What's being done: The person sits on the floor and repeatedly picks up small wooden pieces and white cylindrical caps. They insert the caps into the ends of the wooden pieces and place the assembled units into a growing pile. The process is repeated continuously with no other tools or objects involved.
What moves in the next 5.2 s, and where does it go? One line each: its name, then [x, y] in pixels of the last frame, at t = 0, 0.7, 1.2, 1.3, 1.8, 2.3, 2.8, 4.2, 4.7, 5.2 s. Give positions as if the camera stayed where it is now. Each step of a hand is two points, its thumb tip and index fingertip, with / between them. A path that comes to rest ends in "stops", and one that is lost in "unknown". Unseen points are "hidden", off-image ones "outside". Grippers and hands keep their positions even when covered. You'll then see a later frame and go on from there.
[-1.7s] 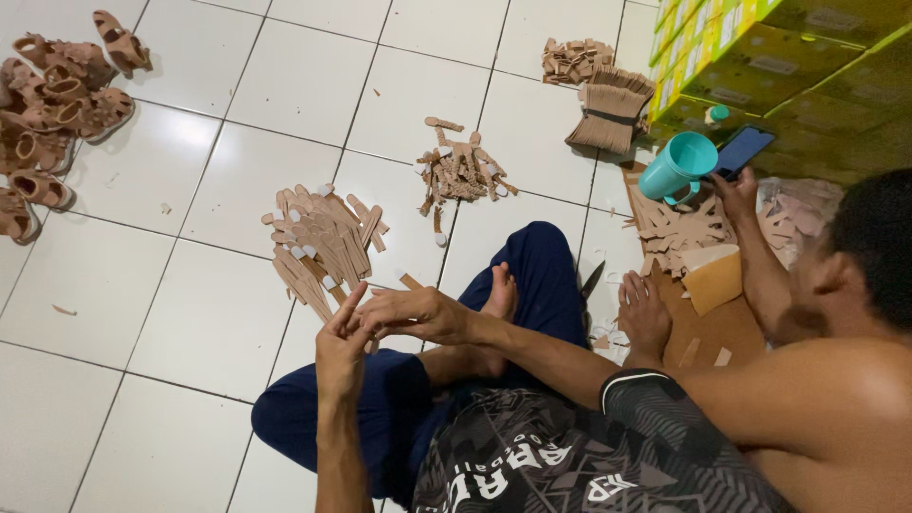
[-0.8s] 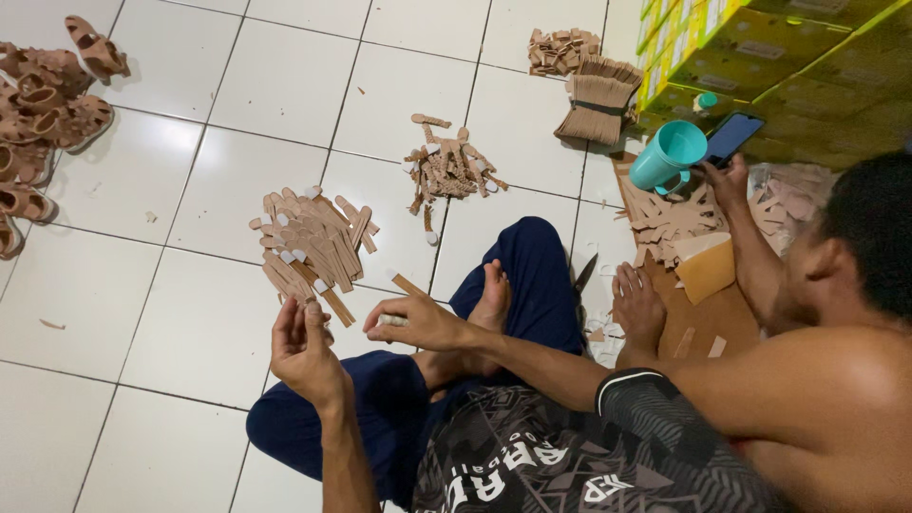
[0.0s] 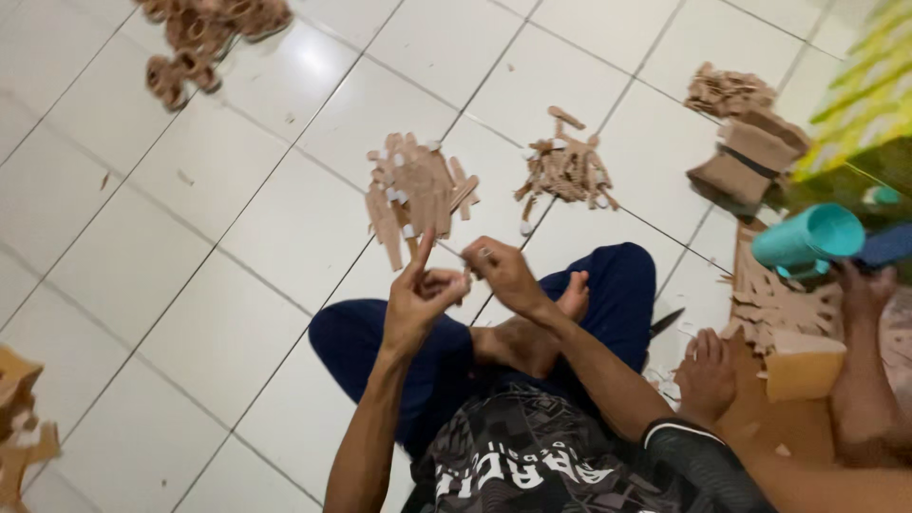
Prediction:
braided tan strap with white tip: [453, 278] [459, 273] [447, 247] [442, 237] [430, 235] [429, 239] [446, 253] [515, 189] [512, 204] [512, 204]
white cigarette-like cylinder: [483, 255] [450, 267] [467, 272] [480, 246] [485, 243] [470, 275] [473, 260] [537, 218] [504, 220] [457, 231]
left hand: [460, 286]/[431, 231] [463, 277]/[444, 220] [437, 252]/[409, 215] [435, 245]/[423, 222] [419, 240]/[414, 227] [414, 244]/[410, 237] [433, 258]/[420, 250] [423, 278]/[423, 270] [402, 265]/[406, 260] [390, 256]/[395, 252]
right hand: [466, 251]/[468, 261] [457, 274]/[457, 254] [464, 272]/[455, 265] [471, 256]/[466, 252] [485, 248]/[471, 247] [459, 280]/[453, 293] [447, 255]/[441, 240] [517, 210]/[529, 200] [480, 206]/[489, 196] [442, 234]/[448, 217]

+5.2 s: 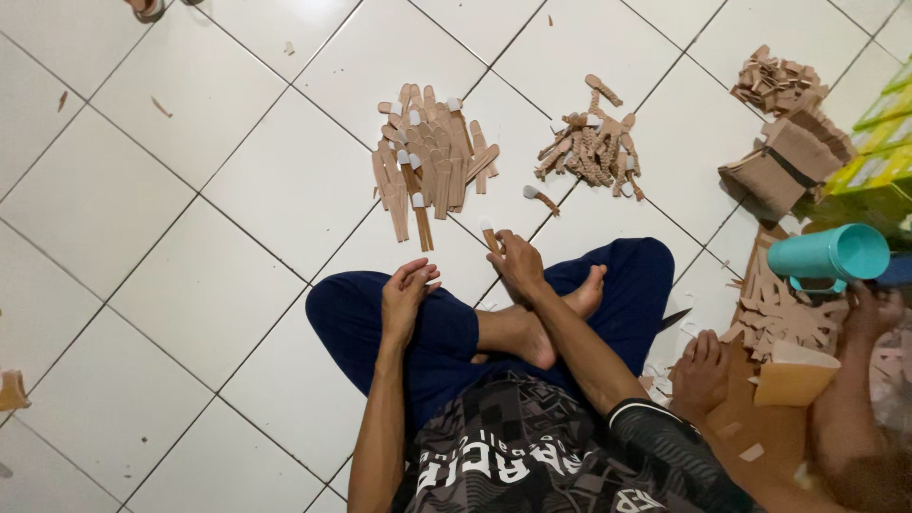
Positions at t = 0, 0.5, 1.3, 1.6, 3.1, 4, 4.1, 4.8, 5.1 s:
slit tan strap with white tip: [493, 244] [470, 273] [479, 256] [485, 272] [460, 280] [461, 284] [464, 280] [469, 276] [497, 257]
white cigarette-like cylinder: [500, 242] [501, 274] [535, 249] [538, 270] [540, 299] [527, 308] [534, 305] [538, 291] [554, 271]
left hand: [426, 265]/[429, 256] [470, 266]/[468, 254] [494, 259]/[487, 246] [507, 278]/[502, 275] [489, 297]/[488, 290] [486, 301]/[498, 306] [490, 297]/[496, 302] [513, 313]/[508, 306] [510, 290]/[507, 279]
right hand: [483, 243]/[491, 225] [470, 286]/[471, 285] [512, 248]/[507, 247] [516, 272]/[516, 270] [519, 301]/[512, 291] [513, 310]/[517, 297] [516, 308]/[519, 294] [515, 286]/[508, 290] [525, 271]/[513, 272]

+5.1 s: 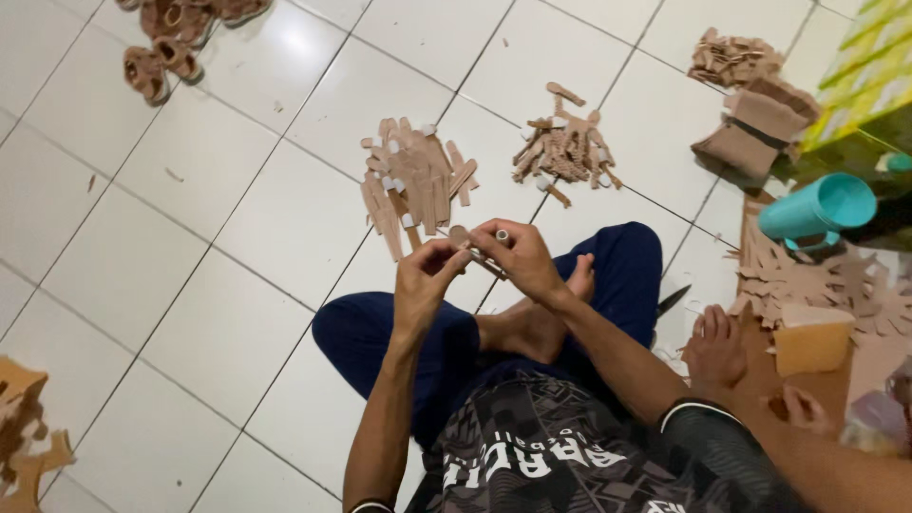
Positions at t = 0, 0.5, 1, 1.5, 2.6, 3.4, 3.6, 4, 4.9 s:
slit tan strap with white tip: [473, 248] [454, 253] [464, 255] [467, 248] [475, 263] [488, 254] [476, 249] [468, 250] [465, 247]
white cigarette-like cylinder: [503, 235] [493, 241] [499, 238] [502, 234] [511, 251] [515, 242] [507, 243] stops
left hand: [464, 256]/[462, 249] [450, 249]/[450, 242] [453, 244]/[463, 242] [461, 244]/[453, 238] [469, 257]/[469, 255] [477, 250]/[477, 237] [464, 247]/[469, 239] [454, 247]/[459, 243] [455, 253]/[458, 245]
right hand: [476, 238]/[469, 243] [465, 245]/[463, 236] [471, 242]/[470, 234] [477, 242]/[476, 243] [484, 257]/[484, 244] [489, 243]/[479, 244] [479, 244]/[474, 244] [472, 244]/[473, 242] [470, 245]/[467, 244]

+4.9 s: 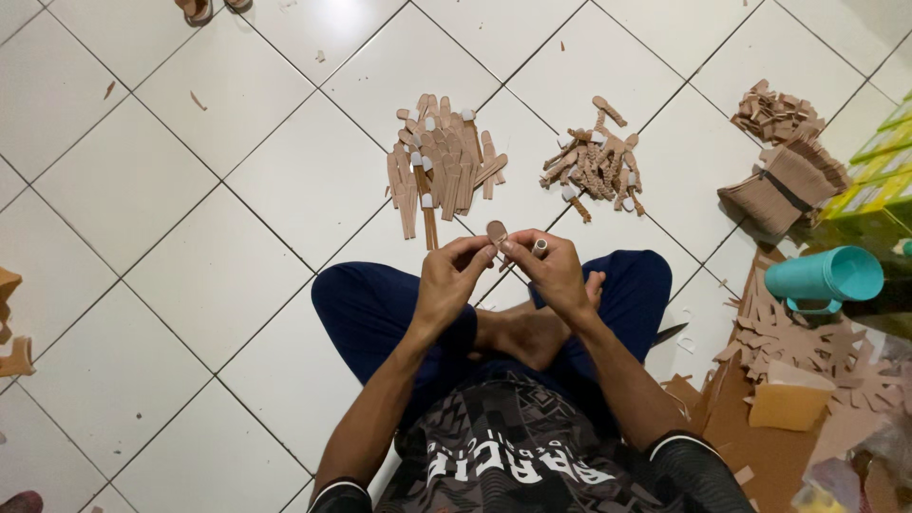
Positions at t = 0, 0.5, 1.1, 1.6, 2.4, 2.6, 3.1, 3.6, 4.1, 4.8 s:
white cigarette-like cylinder: [540, 247] [538, 251] [529, 248] [524, 249] [534, 247] [521, 258] [529, 248] [531, 253] [542, 242] [523, 254]

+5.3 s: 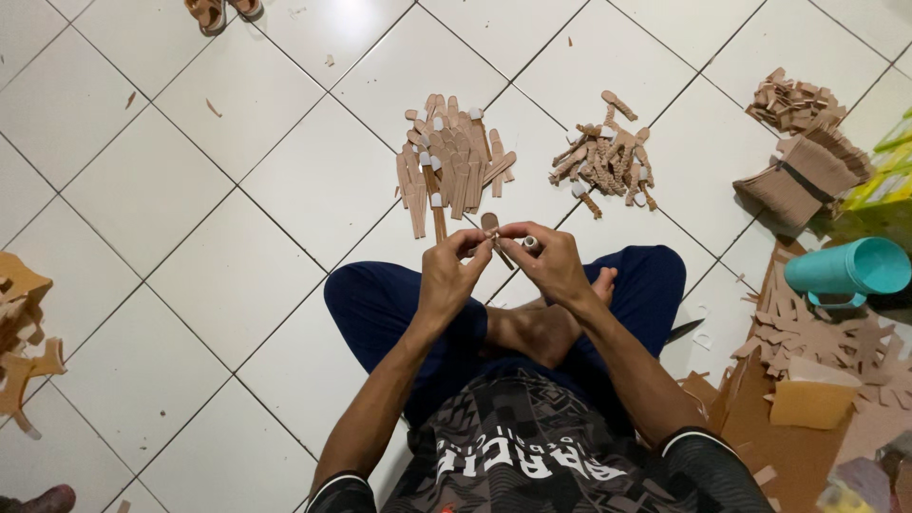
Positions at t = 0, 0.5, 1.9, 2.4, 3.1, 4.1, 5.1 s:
slit tan strap with white tip: [494, 237] [497, 242] [489, 243] [489, 250] [495, 249] [510, 270] [511, 270]
white cigarette-like cylinder: [530, 242] [526, 240] [515, 246] [514, 255] [518, 255] [535, 257] [536, 262]
left hand: [489, 243]/[487, 234] [495, 245]/[491, 237] [487, 249]/[485, 247] [488, 250]/[482, 255] [493, 255]/[494, 246] [505, 275]/[503, 267] [503, 278]/[501, 273]
right hand: [503, 243]/[501, 233] [503, 239]/[498, 245] [498, 250]/[501, 244] [498, 256]/[505, 246] [501, 256]/[504, 247] [512, 261]/[511, 255] [512, 267]/[512, 251]

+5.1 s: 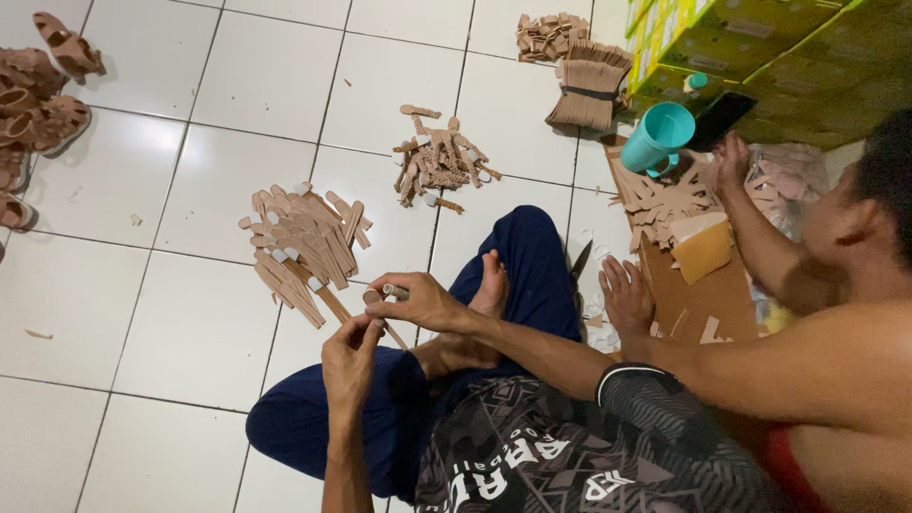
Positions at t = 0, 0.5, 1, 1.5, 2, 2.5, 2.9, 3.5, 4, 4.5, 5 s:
slit tan strap with white tip: [379, 309] [356, 313] [361, 315] [361, 312] [358, 316] [358, 314] [357, 316] [359, 315] [359, 316] [358, 317] [360, 295]
left hand: [377, 320]/[376, 316] [354, 322]/[356, 315] [360, 323]/[362, 317] [360, 320]/[361, 313] [357, 323]/[358, 317] [357, 322]/[359, 316] [357, 323]/[358, 318] [360, 322]/[360, 317] [359, 324]/[360, 317] [358, 324]/[361, 319] [358, 307]/[359, 299]
right hand: [372, 309]/[370, 293] [366, 320]/[364, 316] [372, 319]/[370, 316] [371, 319]/[369, 314] [368, 322]/[366, 317] [369, 319]/[370, 313] [368, 319]/[370, 315] [370, 320]/[371, 315] [372, 321]/[372, 315] [371, 324]/[368, 317] [369, 304]/[369, 303]

